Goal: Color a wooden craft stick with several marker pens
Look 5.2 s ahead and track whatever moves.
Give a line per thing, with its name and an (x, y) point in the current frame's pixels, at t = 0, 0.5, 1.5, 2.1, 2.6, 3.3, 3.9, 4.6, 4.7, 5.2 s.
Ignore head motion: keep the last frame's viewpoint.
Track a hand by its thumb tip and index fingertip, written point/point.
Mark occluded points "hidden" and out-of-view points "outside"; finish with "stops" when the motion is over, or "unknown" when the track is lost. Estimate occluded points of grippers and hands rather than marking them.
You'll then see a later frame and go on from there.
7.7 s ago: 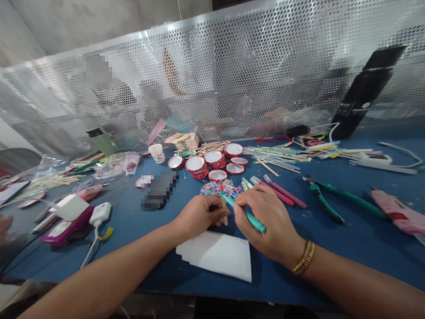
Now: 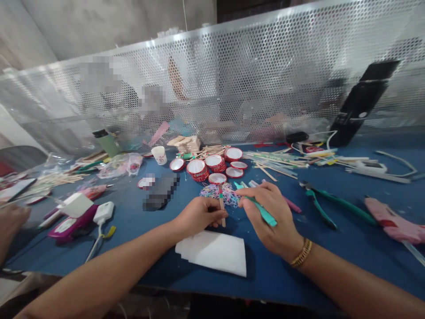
teal marker pen: (256, 205) (250, 213) (249, 211) (244, 212) stops
right hand: (246, 203)/(235, 195) (241, 207)/(240, 209) (242, 205)/(242, 209) (237, 205)/(239, 212) (235, 206)/(236, 212) (233, 208)/(235, 212) (236, 206)/(237, 211) (235, 207)/(236, 211) (233, 207)/(235, 212) (235, 205)/(238, 211)

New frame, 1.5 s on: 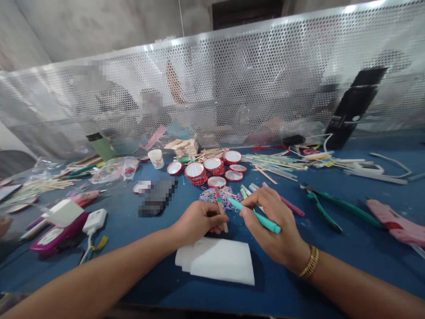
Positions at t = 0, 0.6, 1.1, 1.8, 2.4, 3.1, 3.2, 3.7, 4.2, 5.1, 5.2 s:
teal marker pen: (254, 215) (249, 217) (245, 216) (244, 217) (247, 215) (246, 216) (244, 217) (247, 215) stops
right hand: (246, 208)/(247, 213) (241, 209)/(243, 216) (238, 210)/(240, 217) (237, 212)/(239, 217) (239, 210)/(241, 215) (238, 211)/(240, 215) (236, 211)/(239, 216) (239, 209)/(242, 215) stops

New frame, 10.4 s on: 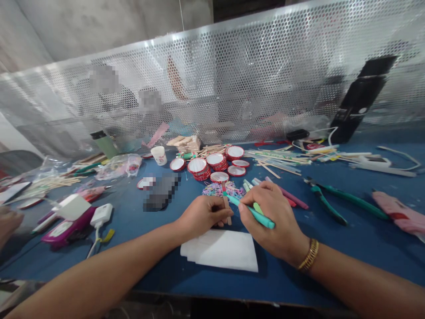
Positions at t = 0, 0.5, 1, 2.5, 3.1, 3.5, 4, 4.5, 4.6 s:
teal marker pen: (251, 211) (253, 210) (249, 213) (251, 211) (249, 210) (250, 210) (256, 194) stops
right hand: (243, 205)/(245, 211) (244, 203)/(246, 209) (242, 207)/(243, 212) (243, 204)/(245, 211) (241, 205)/(243, 210) (243, 203)/(243, 209) (245, 193)/(237, 188) (244, 191)/(244, 187) (244, 191)/(244, 188)

